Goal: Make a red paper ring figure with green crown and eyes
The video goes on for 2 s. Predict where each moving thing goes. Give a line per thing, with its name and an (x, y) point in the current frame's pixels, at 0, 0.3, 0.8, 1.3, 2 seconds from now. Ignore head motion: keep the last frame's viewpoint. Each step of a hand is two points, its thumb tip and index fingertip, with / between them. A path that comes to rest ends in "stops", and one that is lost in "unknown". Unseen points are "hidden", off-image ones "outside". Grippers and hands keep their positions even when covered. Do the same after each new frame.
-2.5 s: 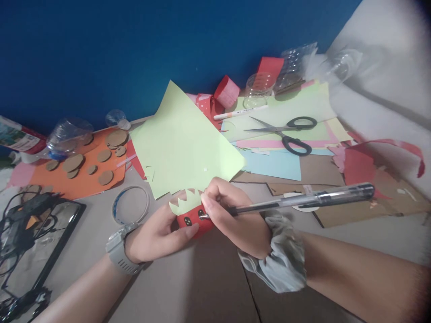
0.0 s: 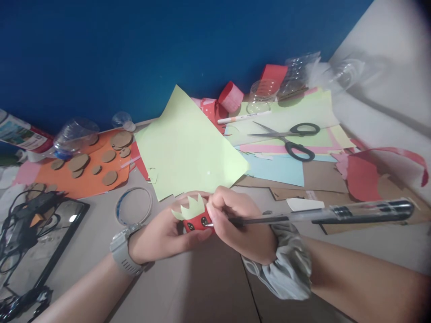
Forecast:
black pen with clear barrel: (304, 216) (304, 216) (300, 224) (298, 219) (294, 215)
left hand: (210, 233)/(215, 228) (210, 231)/(215, 228) (209, 234)/(202, 232) stops

